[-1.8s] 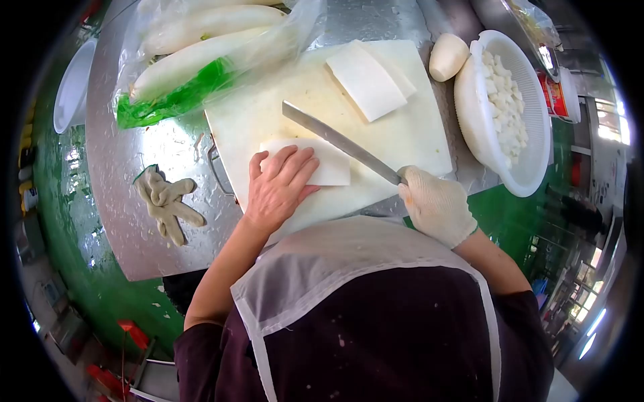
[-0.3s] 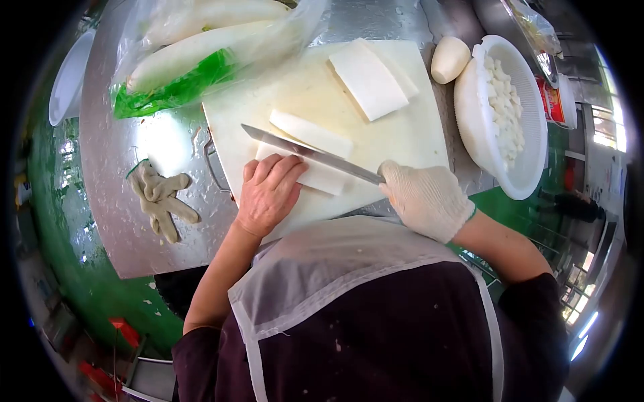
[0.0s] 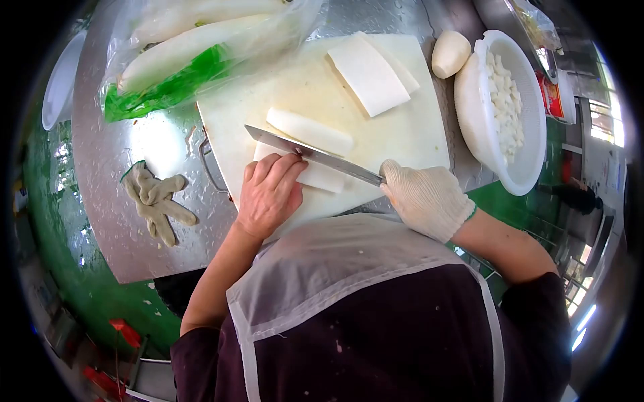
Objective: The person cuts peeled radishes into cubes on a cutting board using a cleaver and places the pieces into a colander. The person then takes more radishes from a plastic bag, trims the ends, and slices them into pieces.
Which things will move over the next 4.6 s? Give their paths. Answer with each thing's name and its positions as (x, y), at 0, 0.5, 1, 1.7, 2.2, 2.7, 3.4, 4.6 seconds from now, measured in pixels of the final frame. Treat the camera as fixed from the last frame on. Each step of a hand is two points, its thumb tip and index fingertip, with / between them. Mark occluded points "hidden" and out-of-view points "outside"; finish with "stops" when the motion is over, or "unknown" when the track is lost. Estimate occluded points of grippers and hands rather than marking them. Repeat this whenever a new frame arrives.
steel cleaver: (316, 156) (294, 142) (325, 159) (385, 131) (366, 121) (338, 113) (306, 121) (267, 161)
white radish slab: (302, 164) (295, 173) (305, 164) (321, 129) (307, 147) (309, 150) (305, 159) (301, 169)
left hand: (291, 186)/(304, 163) (287, 192)/(301, 175) (289, 191)/(298, 177) (332, 157)/(312, 105) (313, 171)/(293, 123) (302, 182)/(287, 147) (296, 190)/(287, 166) (289, 207)/(280, 189)
right hand: (389, 190)/(397, 182) (353, 171)/(364, 160) (388, 202)/(397, 189) (422, 186)/(426, 183) (414, 178)/(416, 171) (401, 170)/(410, 163) (364, 155)/(373, 148) (329, 183)/(335, 173)

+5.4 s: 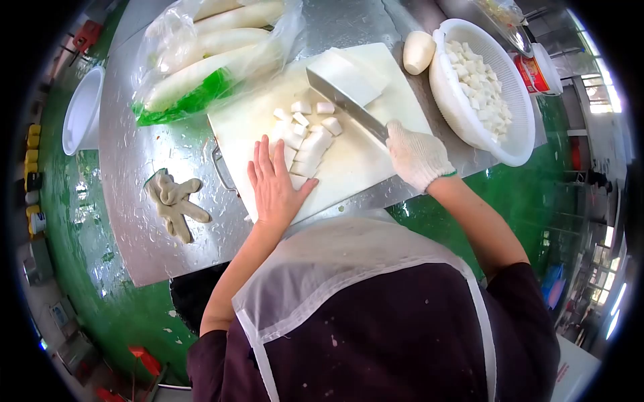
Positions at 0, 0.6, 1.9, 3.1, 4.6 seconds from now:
steel cleaver: (349, 107) (325, 109) (468, 122) (440, 146) (315, 134)
white radish slab: (306, 145) (311, 126) hidden hidden hidden
white radish slab: (345, 77) (345, 77) (345, 77) (349, 84) (307, 144)
left hand: (310, 182)/(278, 142) (333, 140)/(314, 99) (297, 166)/(301, 148) (358, 113)/(366, 75) (315, 160)/(303, 140)
right hand: (391, 142)/(398, 135) (341, 155)/(337, 153) (473, 175)/(478, 178) (460, 183)/(457, 182) (385, 143)/(382, 136)

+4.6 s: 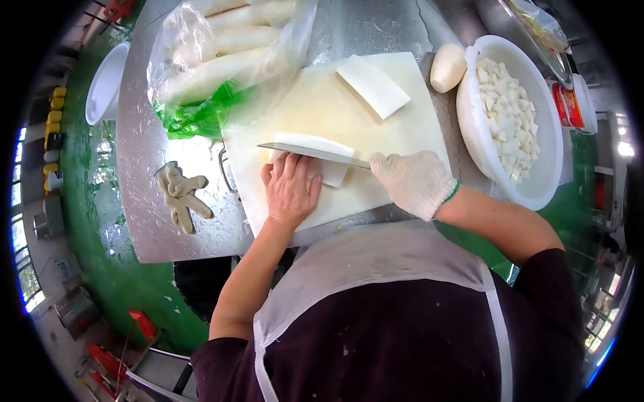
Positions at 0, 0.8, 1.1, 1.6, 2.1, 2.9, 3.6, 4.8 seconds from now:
steel cleaver: (316, 154) (314, 160) (300, 159) (319, 111) (371, 125) (334, 135) (299, 160) (384, 131)
white radish slab: (311, 159) (309, 162) (307, 162) (309, 155) (325, 154) (319, 171) (314, 178) (323, 160)
left hand: (316, 176)/(307, 154) (308, 179)/(308, 165) (307, 179)/(305, 164) (312, 179)/(311, 147) (345, 178)/(299, 139) (324, 196)/(292, 170) (311, 211)/(288, 190) (334, 185)/(301, 144)
right hand: (388, 173)/(387, 164) (379, 180)/(381, 171) (368, 180)/(366, 171) (388, 152)/(388, 142) (421, 164)/(417, 157) (391, 165)/(394, 155) (365, 181)/(361, 169) (413, 167)/(414, 163)

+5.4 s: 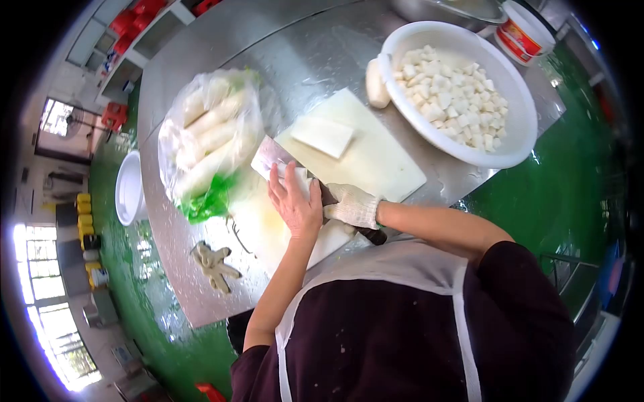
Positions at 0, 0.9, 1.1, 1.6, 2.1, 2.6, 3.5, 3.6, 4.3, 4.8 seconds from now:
steel cleaver: (292, 176) (414, 150) (413, 160) (424, 158) (419, 157) (376, 156) (335, 195) (333, 194) (330, 199) (303, 193)
white radish slab: (323, 136) (323, 136) (323, 136) (323, 136) (318, 151) (331, 207) (329, 203) (330, 202) (328, 208) (327, 212)
left hand: (315, 182)/(293, 161) (315, 245)/(307, 229) (308, 242)/(303, 234) (378, 58)/(365, 47) (332, 168)/(324, 134) (332, 227)/(337, 204) (336, 221)/(331, 195) (336, 221)/(331, 195) (329, 219)/(329, 202) (329, 224)/(329, 205)
right hand: (329, 210)/(318, 191) (458, 188)/(459, 189) (450, 194)/(452, 193) (448, 193)/(452, 188) (451, 195)/(452, 191) (426, 193)/(429, 186) (398, 204)/(396, 198) (397, 203)/(394, 197) (391, 212)/(391, 203) (351, 202)/(353, 196)

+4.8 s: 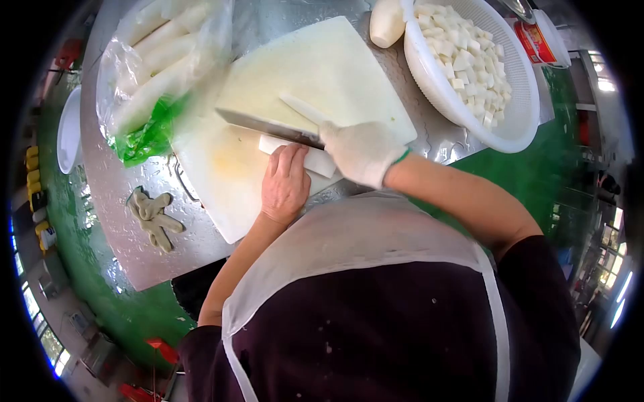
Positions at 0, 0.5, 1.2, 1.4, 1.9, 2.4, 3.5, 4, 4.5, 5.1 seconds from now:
steel cleaver: (274, 129) (303, 141) (287, 148) (279, 130) (290, 131) (391, 92) (391, 92) (341, 105) (323, 106) (293, 91)
white radish slab: (299, 155) (299, 158) (297, 159) (279, 159) (290, 159) (305, 127) (341, 98) (307, 124) (299, 127) (294, 134)
left hand: (299, 171)/(304, 148) (294, 166)/(298, 155) (302, 176)/(305, 159) (297, 169)/(297, 153) (293, 179)/(297, 163) (314, 141)/(315, 93) (339, 125)/(320, 76) (313, 144)/(284, 109) (308, 145)/(276, 115) (298, 161)/(274, 130)
right hand: (336, 148)/(338, 140) (370, 170)/(375, 159) (345, 173)/(349, 163) (335, 152)/(348, 140) (341, 150)/(350, 140) (426, 143)/(433, 134) (422, 147)/(420, 142) (395, 144)/(391, 137) (396, 153)/(391, 145) (361, 136)/(363, 131)

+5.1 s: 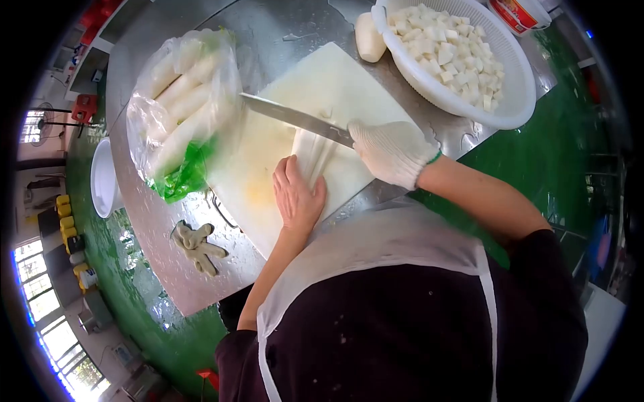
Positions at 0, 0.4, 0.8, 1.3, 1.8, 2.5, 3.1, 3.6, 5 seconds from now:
steel cleaver: (299, 120) (299, 126) (282, 147) (277, 143) (274, 130) (309, 117) (492, 3) (441, 24) (546, 63)
white radish slab: (310, 156) (307, 162) (304, 167) (301, 172) (300, 167) (313, 118) outside hidden hidden
left hand: (319, 179)/(292, 156) (313, 184)/(291, 162) (306, 191)/(291, 172) (299, 198)/(290, 181) (318, 187)/(281, 165) (331, 122)/(317, 101) (493, 17)/outside (322, 183)/(312, 150) (334, 91)/(329, 99)
right hand: (365, 146)/(366, 141) (355, 146)/(350, 138) (340, 159)/(334, 151) (332, 160)/(331, 153) (331, 160)/(334, 149) (333, 160)/(331, 151) (489, 41)/(492, 31) (466, 101)/(465, 97) (534, 91)/(528, 81)

